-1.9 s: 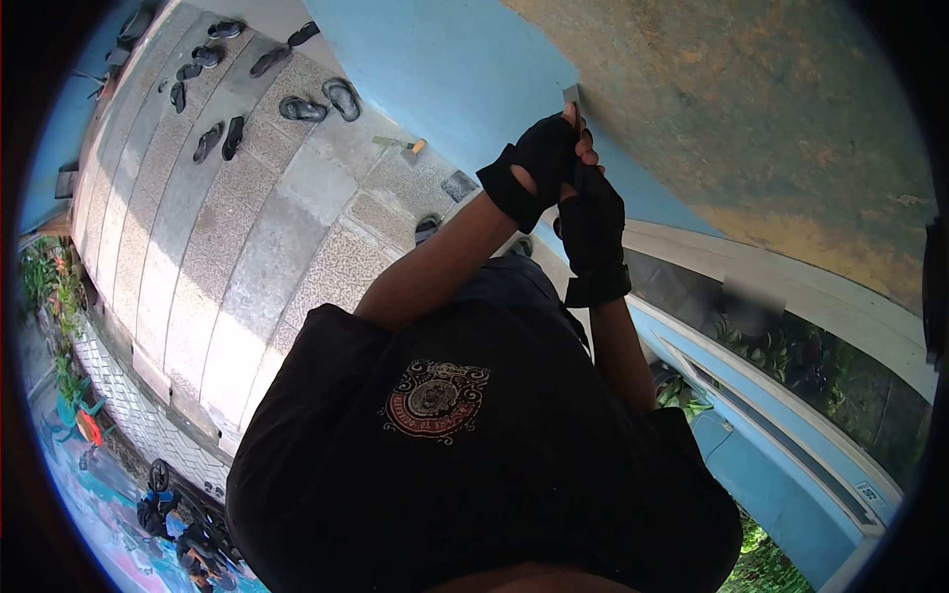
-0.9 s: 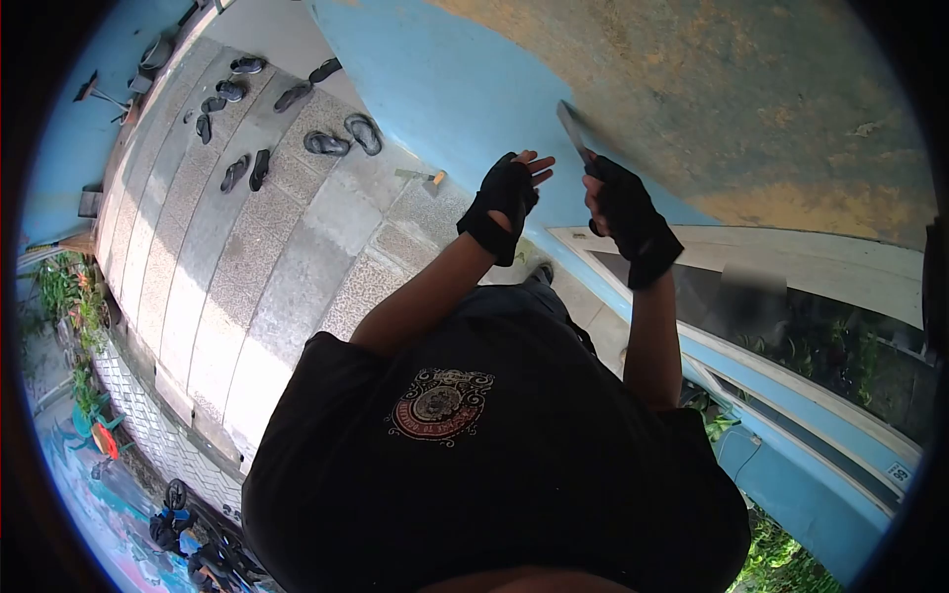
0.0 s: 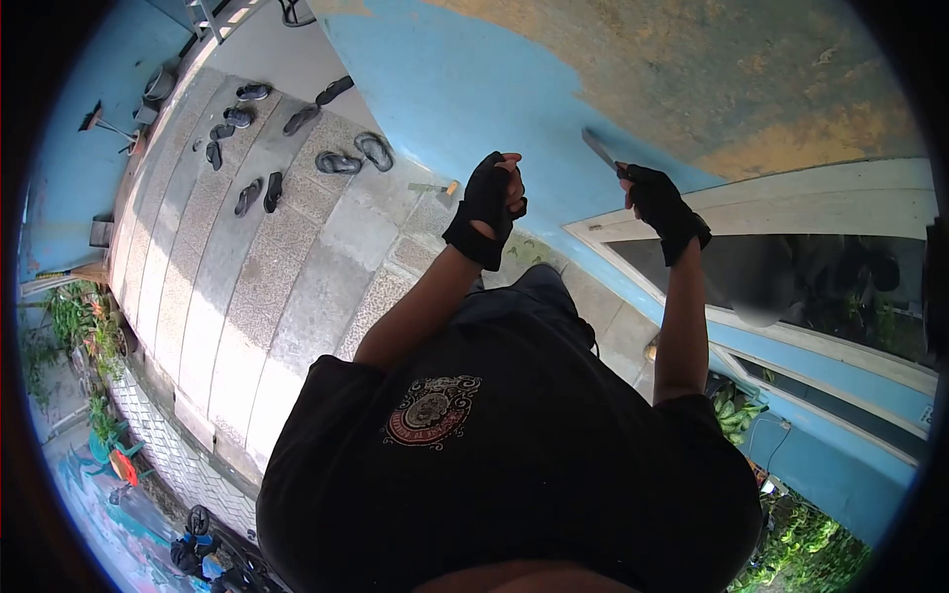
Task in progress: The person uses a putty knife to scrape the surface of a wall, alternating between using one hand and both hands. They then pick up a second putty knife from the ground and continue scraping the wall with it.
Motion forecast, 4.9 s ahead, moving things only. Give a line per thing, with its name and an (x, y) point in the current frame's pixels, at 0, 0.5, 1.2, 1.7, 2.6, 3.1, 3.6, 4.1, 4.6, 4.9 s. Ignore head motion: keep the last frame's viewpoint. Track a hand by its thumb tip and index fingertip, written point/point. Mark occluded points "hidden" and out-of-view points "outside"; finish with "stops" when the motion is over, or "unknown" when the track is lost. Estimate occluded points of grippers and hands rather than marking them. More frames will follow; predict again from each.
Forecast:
metal putty knife with black handle: (614, 165) (574, 172) (543, 239) (478, 206) (487, 167) (540, 164) (512, 193) (503, 221) (532, 196) (599, 186)
left hand: (509, 161)/(517, 158) (514, 207)/(523, 201) (504, 272)/(511, 264) (388, 199)/(377, 201) (428, 154)/(414, 152) (488, 166)/(477, 166) (459, 204)/(449, 203) (434, 235)/(428, 231) (494, 189)/(492, 176) (597, 167)/(602, 159)
right hand: (622, 181)/(616, 166) (586, 181)/(588, 194) (557, 251)/(546, 244) (484, 232)/(480, 209) (494, 198)/(489, 170) (556, 192)/(540, 166) (530, 221)/(514, 194) (518, 248)/(505, 221) (549, 226)/(532, 201) (614, 218)/(597, 201)

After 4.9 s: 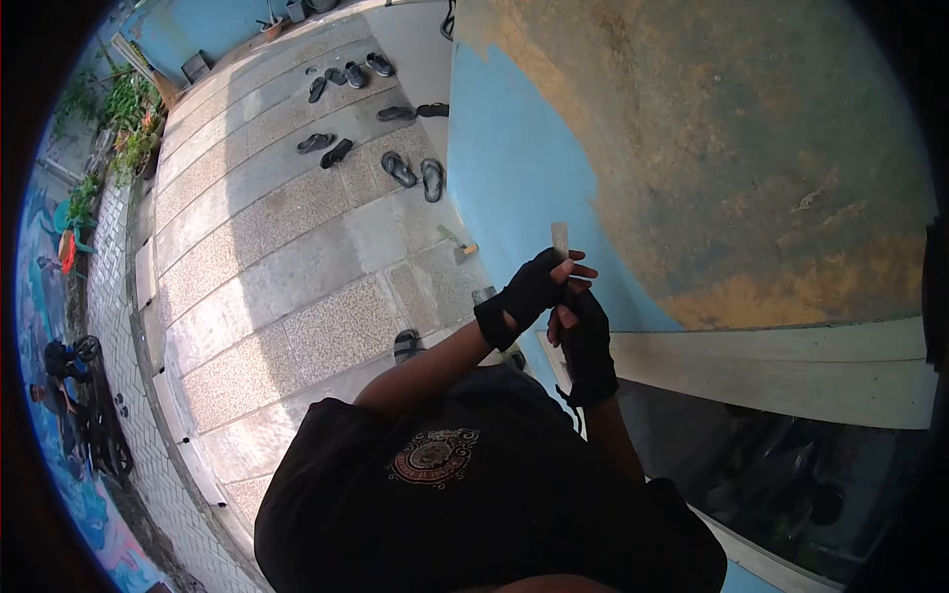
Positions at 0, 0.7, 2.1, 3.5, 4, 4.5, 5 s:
metal putty knife with black handle: (564, 276) (597, 253) (596, 239) (595, 234) (595, 228) stops
left hand: (567, 255)/(580, 258) (595, 215)/(601, 246) (592, 207)/(599, 234) (589, 202)/(594, 232) (585, 194)/(596, 226) stops
right hand: (561, 308)/(556, 289) (582, 278)/(589, 273) (577, 270)/(579, 262) (578, 268)/(583, 256) stops

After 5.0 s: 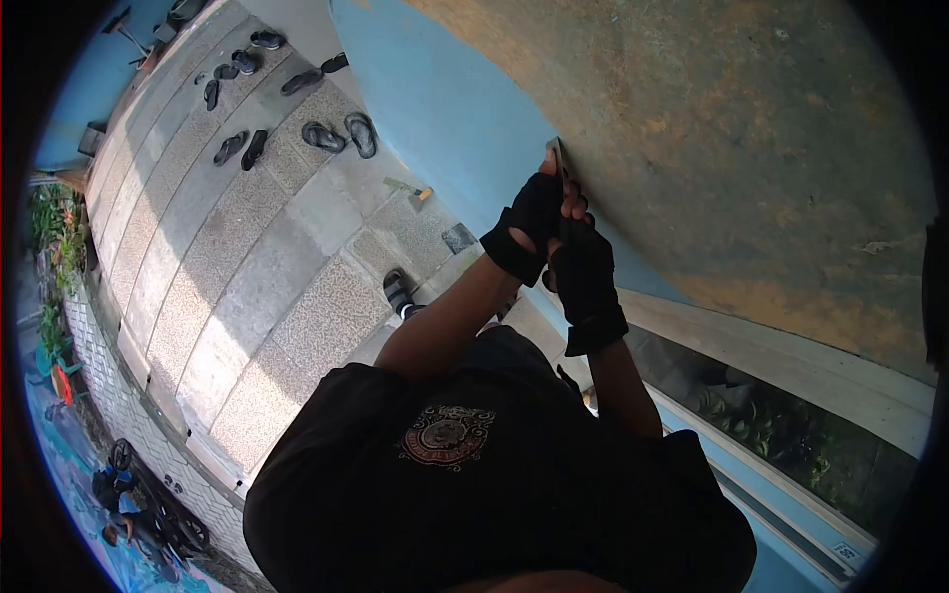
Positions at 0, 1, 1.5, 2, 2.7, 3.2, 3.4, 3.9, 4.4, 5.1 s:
metal putty knife with black handle: (564, 193) (543, 228) (540, 256) (588, 264) (600, 245) (571, 218) (565, 213) (562, 217) (558, 211) (554, 206)
left hand: (550, 155)/(566, 195) (511, 206)/(522, 193) (529, 219)/(524, 171) (557, 227)/(544, 189) (556, 221)/(544, 225) (560, 174)/(584, 211) (554, 166)/(578, 201) (550, 169)/(567, 214) (547, 165)/(562, 210) (545, 158)/(561, 202)
right hand: (558, 244)/(564, 226) (531, 259)/(529, 248) (529, 284)/(535, 271) (581, 307)/(575, 261) (585, 284)/(585, 244) (550, 254)/(558, 252) (550, 250)/(558, 246) (553, 256)/(554, 245) (544, 255)/(550, 234) (547, 247)/(550, 230)

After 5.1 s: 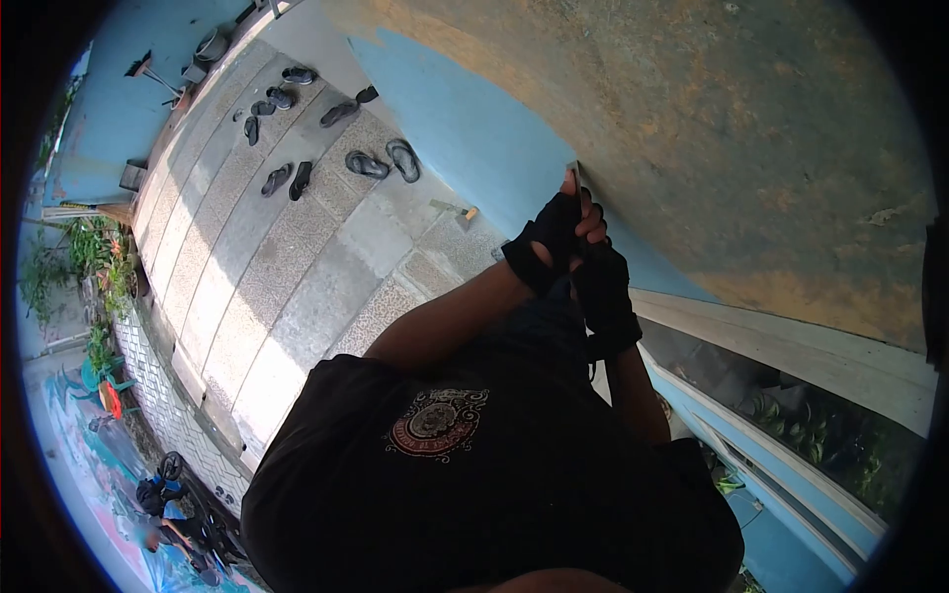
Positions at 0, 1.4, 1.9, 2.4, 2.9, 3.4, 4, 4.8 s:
metal putty knife with black handle: (578, 216) (576, 216) (579, 215) (579, 211) (579, 213) (580, 263) (588, 288) (616, 295)
left hand: (565, 172)/(584, 212) (567, 172)/(583, 215) (570, 166)/(584, 207) (568, 163)/(583, 204) (567, 163)/(585, 203) (566, 212)/(598, 253) (487, 262)/(532, 284) (476, 298)/(501, 291)
right hand: (577, 256)/(578, 240) (571, 257)/(579, 243) (568, 257)/(575, 239) (571, 252)/(577, 235) (566, 247)/(573, 232) (566, 297)/(570, 276) (572, 325)/(586, 271) (589, 332)/(615, 283)

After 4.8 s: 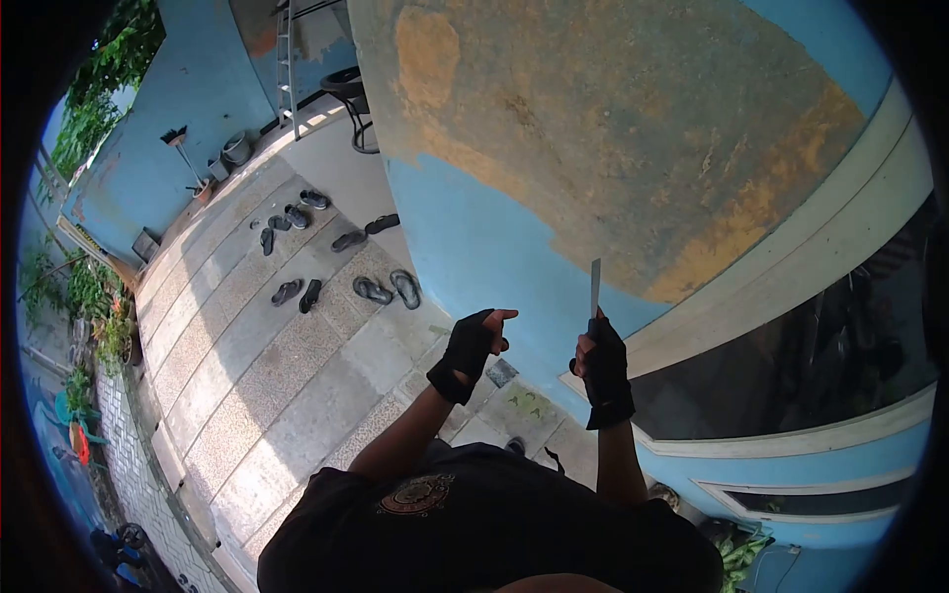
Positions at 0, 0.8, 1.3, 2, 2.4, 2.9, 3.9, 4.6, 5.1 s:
metal putty knife with black handle: (593, 311) (615, 201) (590, 175) (487, 305) (476, 305) (568, 287) (563, 277) (558, 276) (554, 272)
left hand: (498, 315)/(513, 317) (430, 259)/(450, 250) (426, 231)/(445, 219) (442, 297)/(458, 292) (472, 270)/(489, 276) (548, 259)/(570, 271) (547, 249)/(560, 269) (544, 243)/(558, 267) (539, 241)/(552, 265)
right hand: (580, 339)/(591, 307) (612, 238)/(628, 198) (615, 223)/(616, 191) (484, 337)/(499, 311) (466, 331)/(484, 298) (563, 313)/(564, 305) (559, 308)/(562, 303) (556, 303)/(556, 293) (553, 301)/(553, 290)

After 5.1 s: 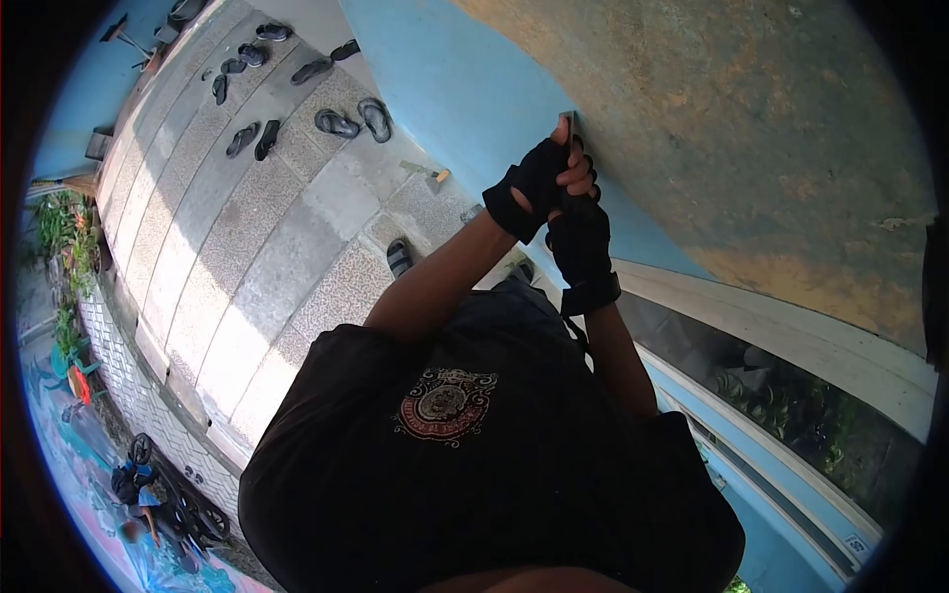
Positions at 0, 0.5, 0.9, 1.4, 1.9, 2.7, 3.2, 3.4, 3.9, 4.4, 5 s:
metal putty knife with black handle: (569, 170) (568, 172) (582, 184) (587, 181) (590, 176) (590, 177) (585, 176) (592, 176) (578, 171) (601, 186) (506, 214)
left hand: (554, 118)/(568, 163) (555, 119)/(568, 162) (568, 131)/(579, 178) (573, 132)/(587, 178) (573, 127)/(591, 174) (577, 129)/(597, 176) (577, 124)/(590, 172) (582, 126)/(597, 174) (564, 116)/(581, 162) (583, 146)/(606, 181) (480, 234)/(498, 224)
right hand: (558, 209)/(561, 194) (556, 207)/(559, 199) (563, 225)/(564, 218) (570, 229)/(574, 215) (581, 224)/(583, 215) (581, 229)/(582, 219) (568, 222)/(569, 211) (580, 218)/(581, 206) (561, 219)/(566, 207) (592, 219)/(587, 221) (493, 232)/(502, 214)

